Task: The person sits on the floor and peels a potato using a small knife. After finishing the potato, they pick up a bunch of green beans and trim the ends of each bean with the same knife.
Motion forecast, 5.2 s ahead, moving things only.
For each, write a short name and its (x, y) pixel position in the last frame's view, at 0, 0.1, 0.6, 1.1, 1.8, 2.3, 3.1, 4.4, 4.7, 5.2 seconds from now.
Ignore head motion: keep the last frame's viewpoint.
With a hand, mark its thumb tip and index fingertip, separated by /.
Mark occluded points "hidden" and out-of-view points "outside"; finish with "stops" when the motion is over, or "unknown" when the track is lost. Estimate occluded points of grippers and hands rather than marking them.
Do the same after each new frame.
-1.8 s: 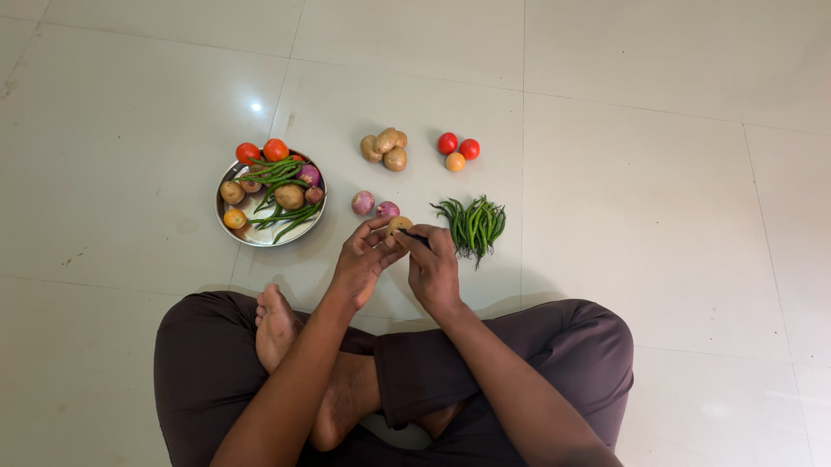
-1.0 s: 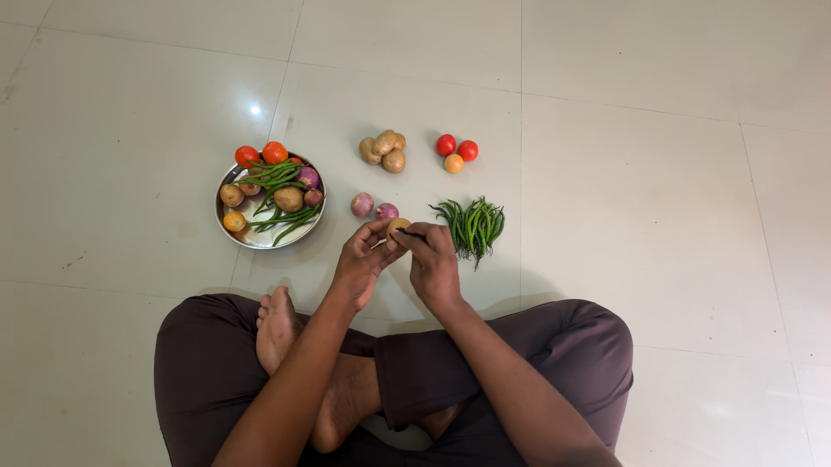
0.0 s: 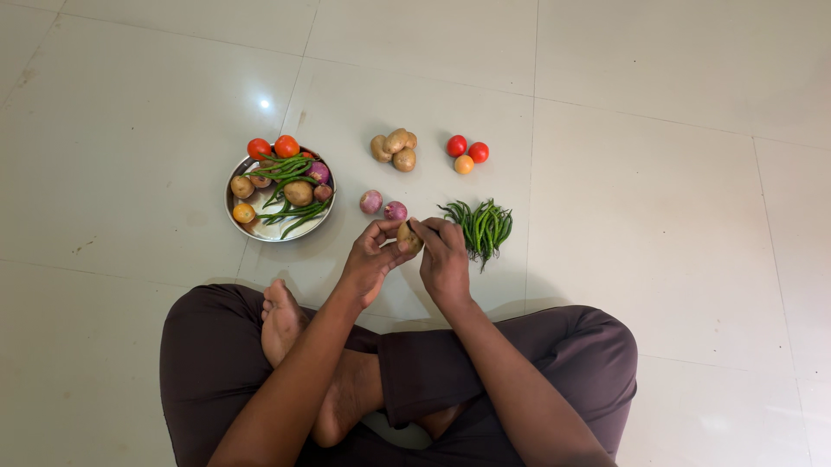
left hand: (405, 244)/(402, 224) (407, 246)/(402, 226) (402, 241)/(398, 225) (395, 235)/(389, 222) (401, 238)/(404, 232) (382, 224)/(395, 227) (394, 233)/(395, 222) (405, 244)/(404, 219) (412, 264)/(408, 223) (413, 266)/(407, 219)
right hand: (426, 241)/(413, 219) (429, 239)/(416, 217) (421, 246)/(409, 221) (412, 255)/(398, 229) (419, 247)/(404, 226) (414, 252)/(401, 228) (417, 251)/(404, 229) (418, 250)/(404, 233) (430, 239)/(411, 220) (432, 241)/(413, 221)

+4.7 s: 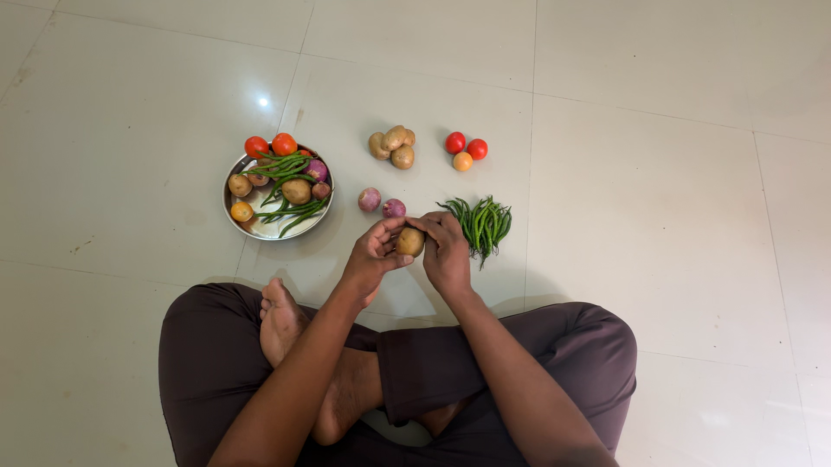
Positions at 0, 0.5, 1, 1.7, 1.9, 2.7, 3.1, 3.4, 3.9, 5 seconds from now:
brown potato: (410, 241) (411, 242) (398, 224) (397, 243) (395, 236) (411, 234) (401, 226) (404, 235) (402, 231) (409, 244)
left hand: (411, 261)/(407, 220) (412, 263)/(406, 217) (400, 233)/(396, 209) (413, 256)/(404, 220) (410, 253)/(401, 215) (409, 252)/(406, 215) (405, 242)/(394, 212) (392, 228)/(407, 214) (386, 227)/(401, 211) (409, 245)/(409, 232)

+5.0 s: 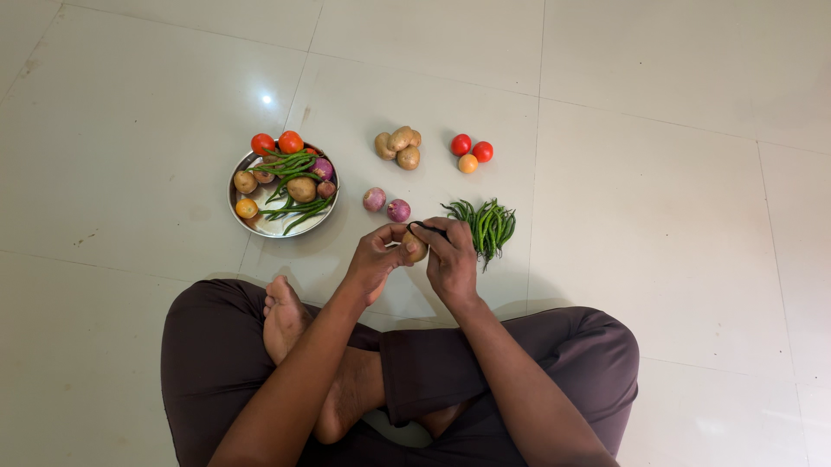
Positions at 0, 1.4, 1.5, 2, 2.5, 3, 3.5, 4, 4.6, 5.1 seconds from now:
brown potato: (414, 245) (407, 233) (406, 234) (411, 228) (419, 234) (408, 232) (404, 228) (410, 235) (414, 247) (401, 236)
small black knife: (426, 228) (414, 233) (411, 235) (429, 228) (436, 229) (420, 227) (410, 232) (424, 232) (418, 232) (401, 223)
left hand: (414, 245)/(414, 232) (413, 251)/(402, 213) (410, 249)/(402, 213) (408, 243)/(405, 213) (410, 251)/(413, 216) (404, 241)/(411, 214) (401, 236)/(398, 215) (399, 232)/(405, 219) (405, 236)/(418, 238) (387, 222)/(401, 227)
right hand: (430, 240)/(415, 225) (427, 246)/(410, 233) (423, 248)/(406, 234) (437, 235)/(426, 216) (439, 232)/(428, 212) (431, 246)/(415, 225) (422, 252)/(406, 230) (435, 239)/(423, 217) (434, 242)/(415, 222) (417, 251)/(401, 224)

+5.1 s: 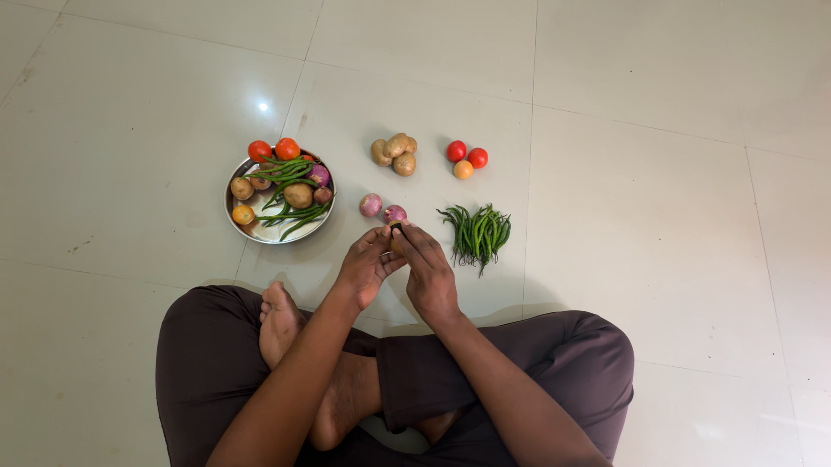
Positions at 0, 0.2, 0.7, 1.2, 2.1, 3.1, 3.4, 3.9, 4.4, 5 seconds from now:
small black knife: (399, 228) (401, 230) (416, 242) (406, 228) (406, 231) (403, 224) (415, 228) (399, 227) (418, 242) (417, 230)
left hand: (384, 228)/(398, 233) (394, 235)/(403, 239) (392, 234)/(391, 221) (401, 244)/(405, 228) (401, 242)/(406, 232) (398, 239)/(403, 225) (403, 247)/(406, 225) (394, 234)/(396, 224) (403, 249)/(400, 220) (405, 255)/(402, 220)
right hand: (415, 256)/(398, 229) (419, 253)/(403, 225) (427, 253)/(413, 221) (426, 248)/(409, 220) (428, 250)/(409, 222) (423, 251)/(402, 223) (429, 248)/(415, 217) (419, 253)/(399, 228) (427, 253)/(416, 217) (426, 250)/(417, 216)

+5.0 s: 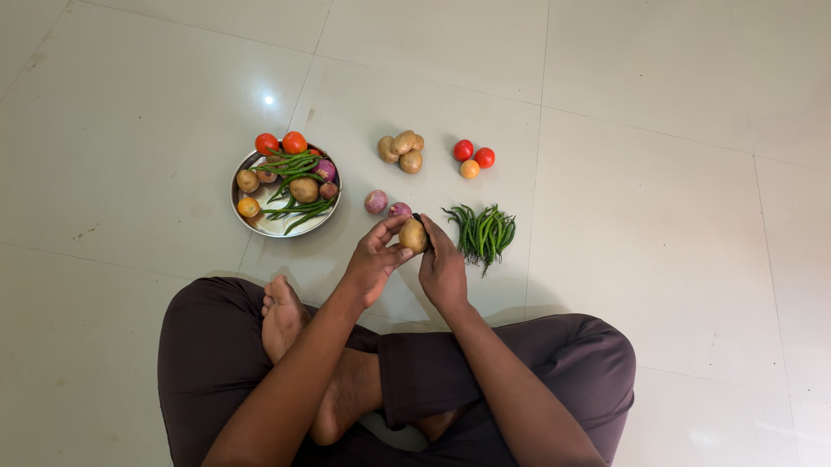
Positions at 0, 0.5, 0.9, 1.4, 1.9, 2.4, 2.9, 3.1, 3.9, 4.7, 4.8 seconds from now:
brown potato: (413, 236) (401, 224) (402, 236) (401, 229) (404, 236) (396, 226) (403, 238) (406, 239) (412, 239) (400, 239) (405, 242)
small black knife: (423, 228) (423, 237) (405, 218) (416, 237) (412, 236) (408, 236) (411, 234) (412, 234) (417, 231) (406, 244) (409, 241)
left hand: (411, 252)/(408, 217) (401, 237)/(392, 210) (403, 238)/(401, 220) (399, 234)/(398, 214) (407, 247)/(407, 221) (391, 231)/(391, 221) (403, 243)/(404, 220) (393, 231)/(404, 228) (405, 243)/(407, 227) (400, 246)/(397, 230) (406, 248)/(404, 231)
right hand: (432, 249)/(424, 214) (431, 244)/(424, 224) (412, 252)/(407, 215) (412, 247)/(415, 215) (407, 255)/(404, 219) (415, 252)/(408, 220) (403, 252)/(402, 218) (407, 254)/(409, 219) (403, 258)/(414, 212) (398, 259)/(403, 218) (402, 259)/(405, 217)

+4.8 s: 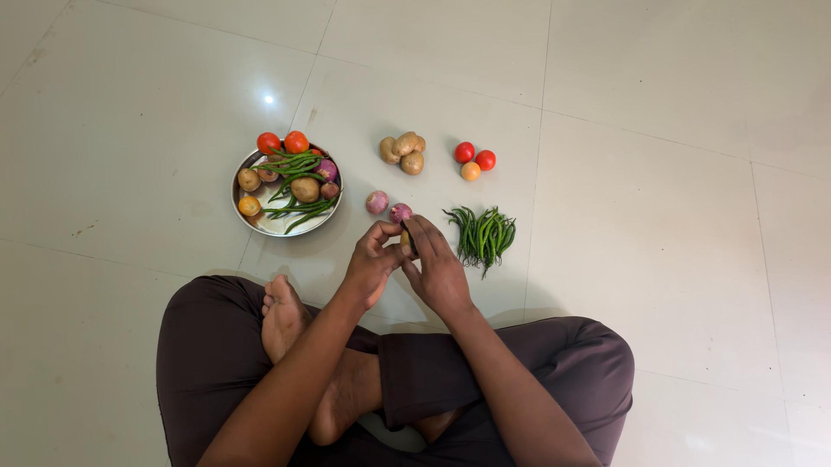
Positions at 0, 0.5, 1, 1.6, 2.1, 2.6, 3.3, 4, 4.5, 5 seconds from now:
brown potato: (406, 243) (410, 238) (405, 242) (401, 234) (410, 236) (401, 237) (402, 229) (414, 241) (395, 226) (412, 244)
left hand: (408, 248)/(406, 231) (400, 232)/(407, 236) (408, 242)/(407, 241) (409, 251)/(401, 223) (412, 250)/(402, 222) (398, 232)/(404, 237) (397, 232)/(399, 225) (414, 256)/(410, 230) (393, 231)/(390, 225) (412, 258)/(410, 231)

